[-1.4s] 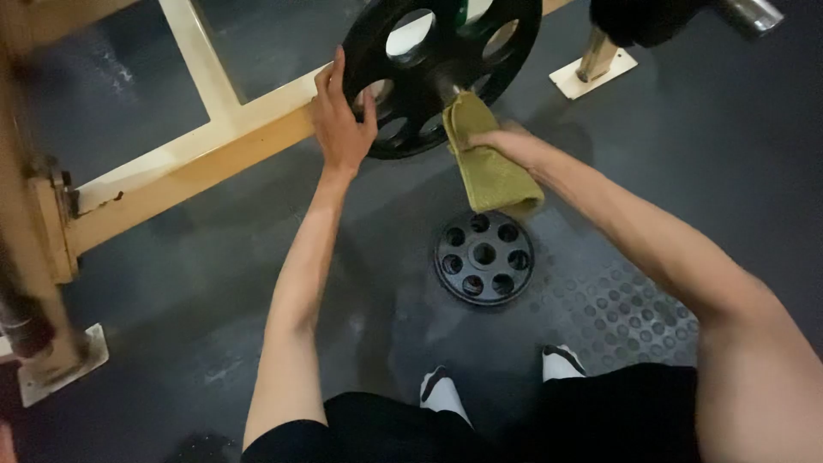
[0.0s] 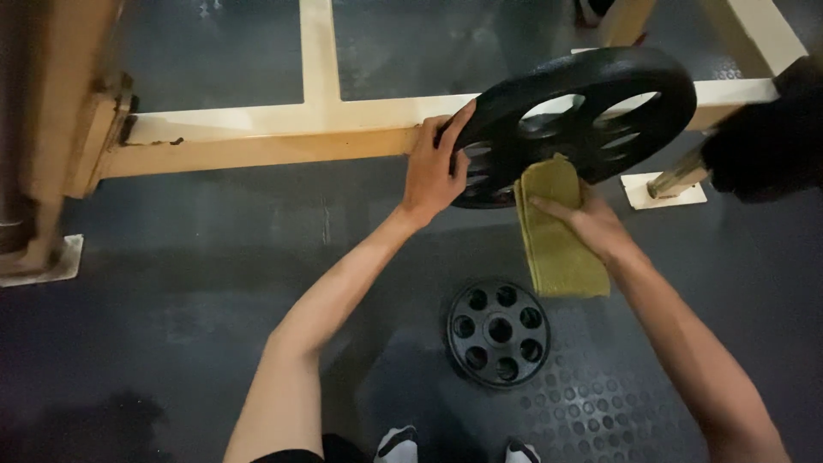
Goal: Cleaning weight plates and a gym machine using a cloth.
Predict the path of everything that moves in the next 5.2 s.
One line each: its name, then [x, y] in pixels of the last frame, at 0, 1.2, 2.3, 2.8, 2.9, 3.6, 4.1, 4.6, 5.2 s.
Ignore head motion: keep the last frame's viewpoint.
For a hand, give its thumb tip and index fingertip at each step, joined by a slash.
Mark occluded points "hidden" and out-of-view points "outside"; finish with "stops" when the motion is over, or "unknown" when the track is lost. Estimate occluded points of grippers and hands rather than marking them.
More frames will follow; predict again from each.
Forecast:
olive green cloth: [559, 234] [564, 225] [545, 285] [541, 235] [540, 227] [536, 246] [543, 227] [527, 234] [538, 269]
left hand: [460, 151]/[468, 106] [460, 149]/[467, 107] [440, 148]/[442, 102] [445, 153]/[451, 108] [444, 150]/[445, 103] [434, 151]/[438, 110] [443, 153]/[445, 116] [440, 149]/[446, 109] [438, 153]/[440, 113]
right hand: [534, 205]/[560, 182] [540, 187]/[533, 195] [528, 279]/[572, 198] [522, 206]/[547, 168] [523, 203]/[540, 180] [520, 254]/[561, 178] [525, 217]/[561, 176] [519, 275]/[534, 220] [540, 302]/[531, 255]

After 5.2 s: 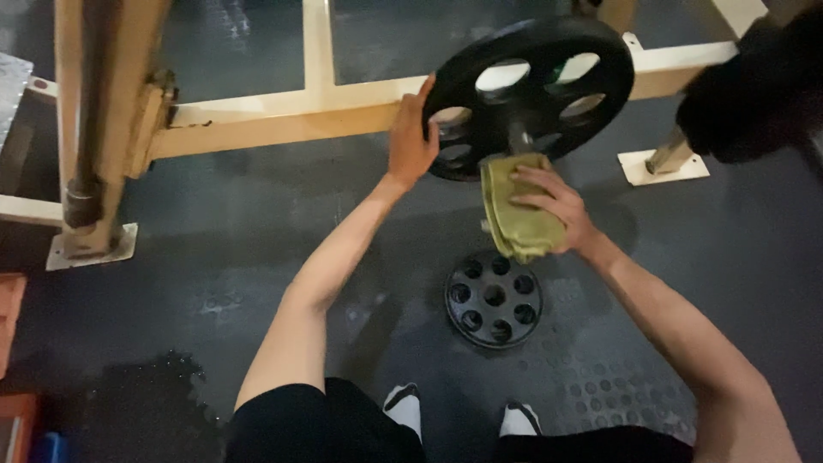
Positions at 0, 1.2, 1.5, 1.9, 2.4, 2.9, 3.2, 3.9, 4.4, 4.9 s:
olive green cloth: [519, 210] [546, 343] [541, 344] [542, 346] [617, 292] [657, 242] [661, 243] [620, 181] [642, 162] [630, 177]
medium black weight plate: [494, 296] [482, 296] [484, 299] [481, 314] [534, 278] [572, 233] [576, 233] [560, 181] [548, 148] [540, 157]
left hand: [430, 117]/[428, 77] [450, 267]/[436, 262] [457, 259]/[436, 259] [447, 279]/[432, 284] [478, 265]/[461, 240] [511, 219]/[489, 211] [513, 225]/[490, 211] [532, 173]/[520, 125] [491, 143]/[482, 114] [465, 165]/[442, 142]
right hand: [522, 238]/[514, 199] [526, 297]/[536, 293] [525, 289]/[531, 293] [519, 300]/[528, 302] [589, 294]/[602, 278] [627, 232]/[641, 217] [625, 235]/[643, 215] [593, 181]/[619, 157] [594, 149]/[636, 120] [652, 140]/[656, 141]

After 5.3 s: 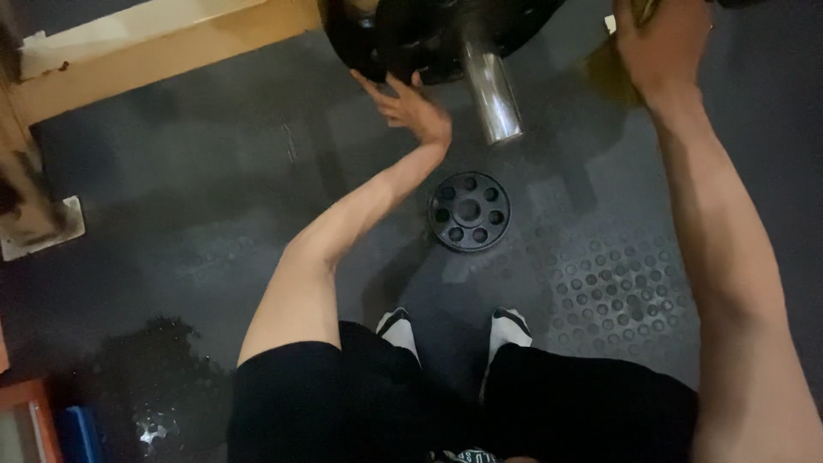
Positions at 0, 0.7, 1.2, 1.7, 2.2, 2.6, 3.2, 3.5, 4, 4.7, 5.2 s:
olive green cloth: [620, 58] [626, 136] [620, 171] [528, 167] [526, 146] [470, 151] [498, 187] [506, 211] [523, 209] [537, 208] [520, 207]
small black weight plate: [468, 210] [468, 210] [468, 210] [453, 137] [431, 130] [398, 142] [363, 231] [358, 242] [372, 203] [379, 187] [382, 191]
left hand: [398, 72]/[368, 72] [466, 76]/[487, 77] [524, 148]/[528, 141] [378, 155]/[374, 156] [413, 140]/[408, 142] [434, 125]/[439, 156] [358, 236]/[397, 217] [354, 213]/[399, 199] [387, 196]/[397, 174] [368, 189]/[354, 154] [370, 201]/[363, 163]
right hand: [632, 0]/outside [587, 103]/[601, 66] [569, 162]/[582, 152] [478, 151]/[487, 134] [476, 170]/[476, 136] [430, 186]/[418, 158] [457, 177]/[460, 159] [473, 201]/[473, 188] [498, 200]/[490, 185] [503, 201]/[503, 189] [481, 199]/[479, 179]

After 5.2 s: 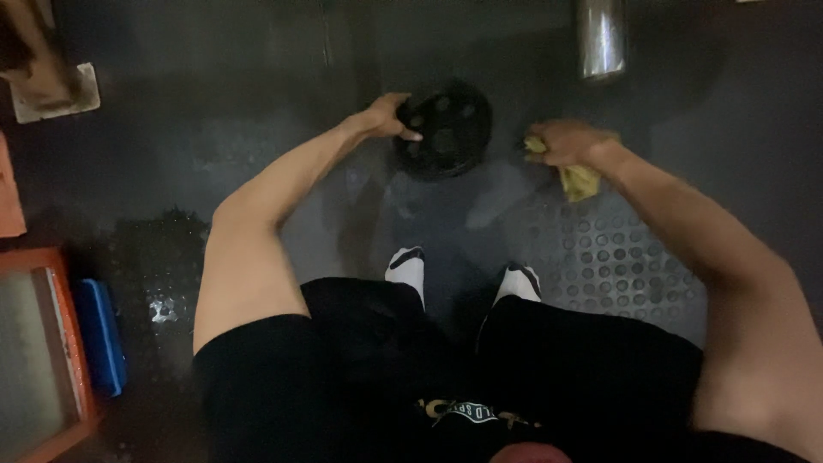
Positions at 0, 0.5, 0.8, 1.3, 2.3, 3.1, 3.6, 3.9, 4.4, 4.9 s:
olive green cloth: [575, 174] [528, 184] [525, 181] [620, 109] outside outside outside outside outside outside
small black weight plate: [442, 130] [455, 145] [457, 143] [515, 132] [597, 1] outside outside stops
left hand: [417, 142]/[415, 99] [451, 137]/[440, 105] [436, 124]/[448, 106] [491, 102]/[474, 92] outside outside outside outside outside outside
right hand: [536, 158]/[536, 137] [488, 171]/[485, 152] [488, 166]/[499, 141] [571, 149]/[582, 95] [683, 4]/outside outside outside outside outside outside

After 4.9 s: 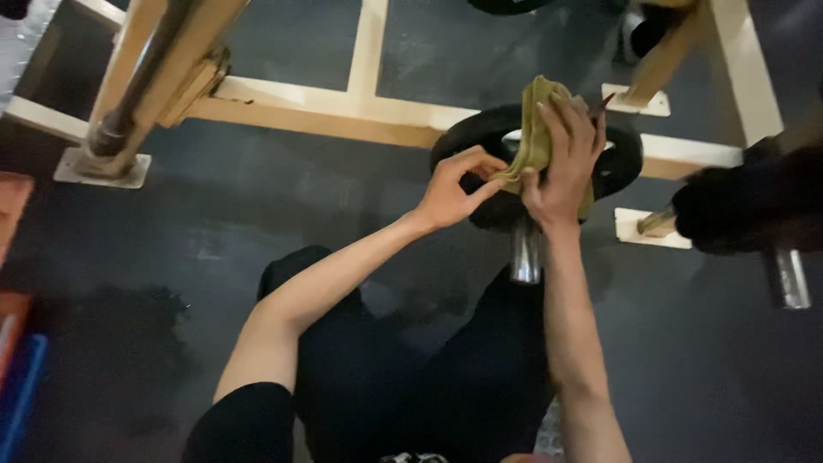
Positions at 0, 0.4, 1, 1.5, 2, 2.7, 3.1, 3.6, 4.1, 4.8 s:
olive green cloth: [539, 135] [437, 196] [408, 162] [414, 169] [386, 157] [296, 140] [365, 138] [346, 122] [403, 151] [349, 153]
left hand: [500, 181]/[503, 168] [438, 151]/[442, 139] [350, 135]/[341, 108] [382, 150]/[351, 122] [397, 128]/[382, 106] [317, 132]/[284, 108] [397, 119]/[359, 104] [386, 99]/[348, 113] [441, 167]/[438, 131] [382, 151]/[353, 124]
right hand: [523, 162]/[543, 106] [455, 193]/[470, 155] [443, 146]/[453, 125] [482, 141]/[486, 123] [510, 162]/[513, 142] [508, 165]/[508, 148] [501, 164]/[503, 147] stops

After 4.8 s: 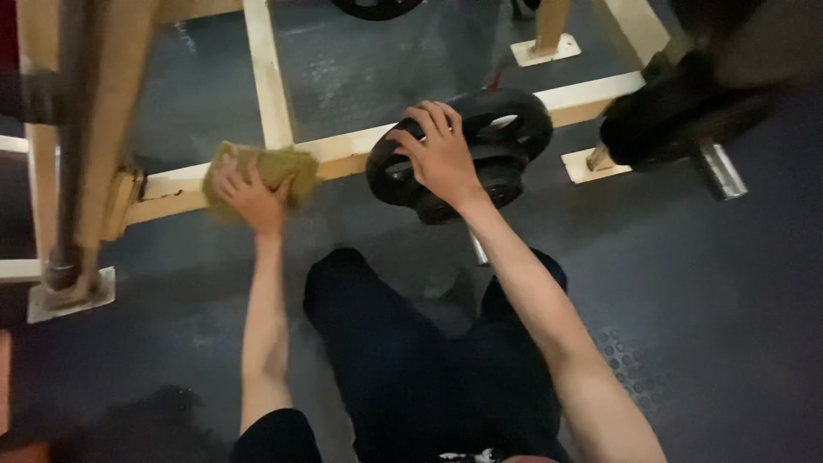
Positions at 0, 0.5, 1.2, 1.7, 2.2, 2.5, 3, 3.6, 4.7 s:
olive green cloth: [264, 180] [376, 108] [411, 158] [417, 185] [418, 183] [421, 192] [437, 191] [440, 202] [452, 227]
left hand: [295, 168]/[257, 152] [378, 140]/[366, 117] [425, 178]/[426, 126] [419, 203]/[416, 158] [423, 203]/[411, 155] [435, 217]/[411, 158] [417, 193]/[401, 177] [409, 180]/[411, 175] [431, 225]/[427, 207]
right hand: [400, 147]/[393, 132] [436, 129]/[437, 103] [523, 103]/[502, 92] [486, 118]/[475, 106] [461, 166]/[439, 161] [415, 202]/[421, 172] [454, 176]/[457, 167] [458, 167]/[463, 166] [463, 187]/[469, 183]

